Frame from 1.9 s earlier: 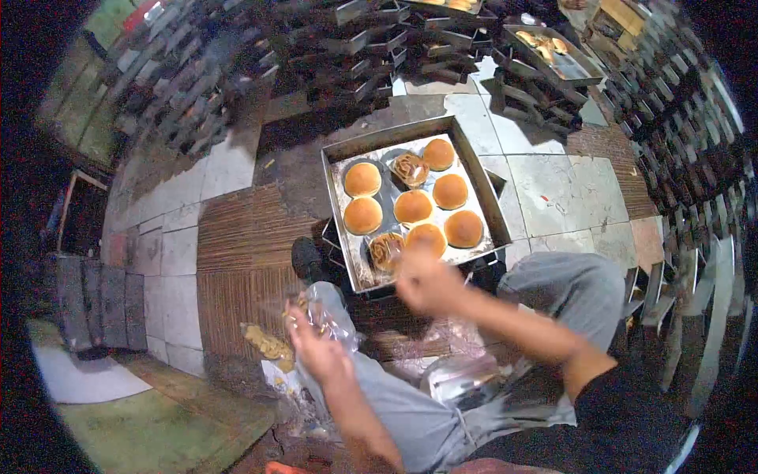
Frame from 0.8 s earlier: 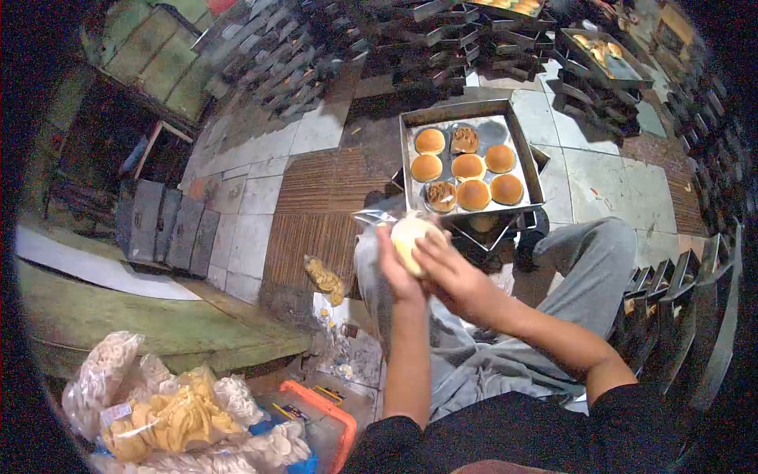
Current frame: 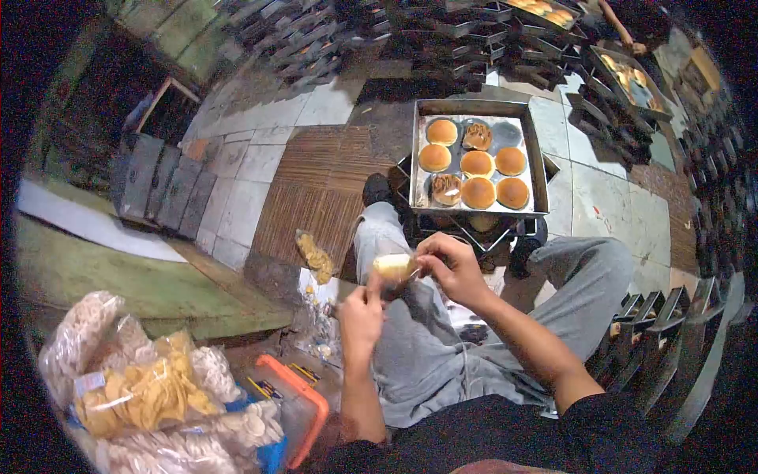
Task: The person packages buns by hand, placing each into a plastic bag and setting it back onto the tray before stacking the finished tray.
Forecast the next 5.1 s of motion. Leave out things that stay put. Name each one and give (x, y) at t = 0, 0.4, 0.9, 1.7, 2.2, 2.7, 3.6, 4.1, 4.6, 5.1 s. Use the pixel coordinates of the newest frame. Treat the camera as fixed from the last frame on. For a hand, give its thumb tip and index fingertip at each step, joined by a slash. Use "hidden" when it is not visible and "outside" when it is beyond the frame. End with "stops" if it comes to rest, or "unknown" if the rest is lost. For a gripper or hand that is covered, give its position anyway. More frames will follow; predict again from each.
round golden bun: (393, 268) (401, 263) (379, 249) (506, 127) stops
round golden bun: (510, 161) (510, 161) (510, 161) (510, 161) (510, 161) (510, 161) (509, 163) (478, 232) (426, 203) (406, 219)
clear printed plastic bag: (394, 265) (410, 264) (386, 250) (506, 127) stops
clear printed plastic bag: hidden hidden hidden hidden hidden (473, 259) (369, 205) (397, 205) (433, 205) (417, 228)
left hand: (380, 277)/(388, 284) (351, 264)/(346, 262) (344, 249)/(335, 260) (445, 254)/(435, 231) (470, 299)/(460, 301) (470, 265)/(483, 247) (353, 180)/(364, 172) (368, 190)/(384, 178) (390, 214)/(422, 196) (363, 219)/(393, 202)
right hand: (417, 261)/(416, 255) (411, 250)/(415, 243) (404, 225)/(405, 233) (521, 164)/(529, 171) (477, 320)/(473, 305) (490, 308)/(486, 265) (508, 146)/(523, 156) (493, 227)/(486, 220) (426, 255)/(414, 223) (432, 237)/(428, 220)

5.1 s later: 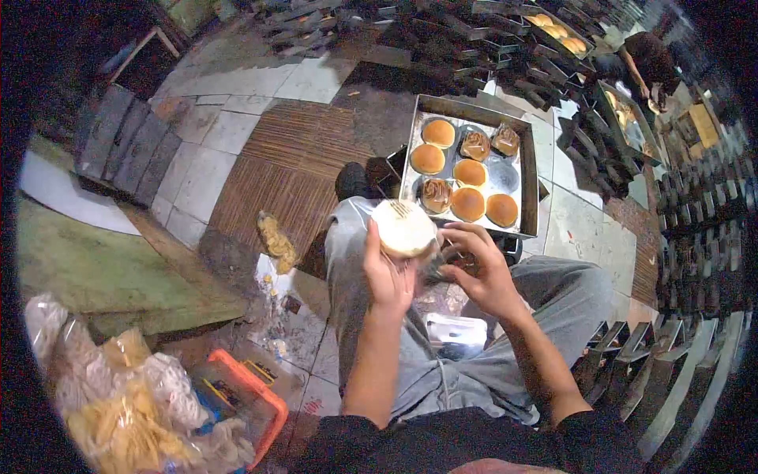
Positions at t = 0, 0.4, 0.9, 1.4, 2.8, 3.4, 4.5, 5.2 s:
round golden bun: (403, 228) (385, 280) (409, 294) (387, 280) (508, 176) stops
round golden bun: (502, 210) (502, 210) (502, 210) (502, 210) (502, 210) (500, 210) (427, 237) (408, 234)
clear printed plastic bag: (406, 235) (383, 272) (409, 288) (384, 279) (508, 176) stops
clear printed plastic bag: hidden hidden hidden hidden (481, 292) (383, 213) (417, 228) (408, 238)
left hand: (364, 226)/(399, 209) (376, 288)/(371, 281) (385, 261)/(369, 265) (389, 309)/(376, 292) (486, 299)/(502, 283) (372, 195)/(373, 194) (394, 219)/(419, 212) (370, 224)/(400, 210)
right hand: (448, 261)/(446, 241) (419, 276)/(416, 268) (435, 247)/(436, 247) (424, 262)/(413, 270) (494, 334)/(495, 287) (513, 202)/(522, 210) (444, 279)/(434, 243) (450, 359)/(446, 356)

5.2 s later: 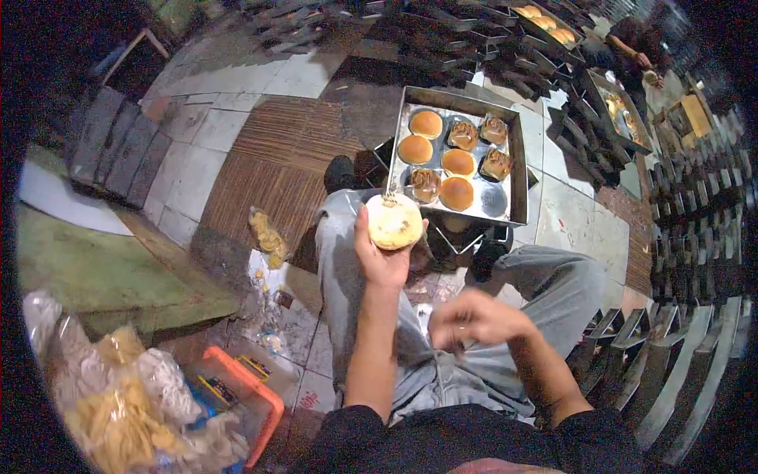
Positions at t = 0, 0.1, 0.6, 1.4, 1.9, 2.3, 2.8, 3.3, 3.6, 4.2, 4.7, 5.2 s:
round golden bun: (394, 222) (397, 234) (372, 275) (373, 273) (393, 283) (359, 274) (478, 216) (498, 201) stops
clear printed plastic bag: (396, 226) (399, 240) (370, 269) (377, 275) (395, 278) (360, 275) (477, 216) (498, 201) stops
clear printed plastic bag: hidden hidden hidden hidden hidden hidden hidden hidden (463, 303) (461, 299) (435, 216) (336, 183)
left hand: (356, 212)/(386, 197) (357, 227)/(395, 214) (350, 276)/(344, 270) (347, 296)/(343, 304) (349, 256)/(333, 259) (334, 296)/(334, 303) (448, 284)/(446, 261) (440, 308)/(430, 307) (451, 310)/(446, 299) (446, 295)/(471, 277) (446, 229)/(421, 194) (323, 168)/(332, 164)
right hand: (439, 345)/(435, 342) (445, 278)/(443, 262) (401, 279)/(398, 267) (406, 280)/(405, 278) (410, 234)/(410, 233) (386, 266)/(384, 278) (501, 201)/(491, 212) (448, 330)/(447, 313) (480, 302)/(483, 289) (470, 336)/(470, 297) (414, 285)/(435, 215) (416, 131)/(424, 140)

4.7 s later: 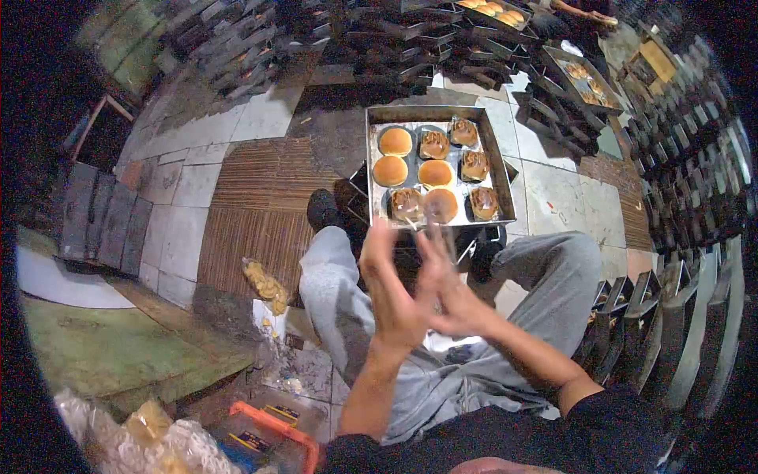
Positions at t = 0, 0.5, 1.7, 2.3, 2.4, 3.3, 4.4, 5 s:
round golden bun: (390, 171) (391, 174) (384, 238) (370, 297) (367, 299) (349, 300) (396, 169) (396, 169)
clear printed plastic bag: (420, 243) (329, 239) (388, 244) (370, 293) (365, 293) (351, 301) (396, 169) (396, 169)
left hand: (433, 260)/(400, 230) (301, 215)/(310, 208) (363, 242)/(385, 227) (359, 325)/(366, 324) (346, 324)/(330, 312) (327, 326)/(328, 336) (447, 318)/(438, 322) (462, 307)/(483, 275)
right hand: (415, 313)/(420, 243) (387, 151)/(397, 158) (402, 298)/(396, 279) (403, 296)/(399, 291) (390, 294)/(386, 289) (378, 282)/(381, 298) (454, 347)/(450, 334) (466, 327)/(462, 271)

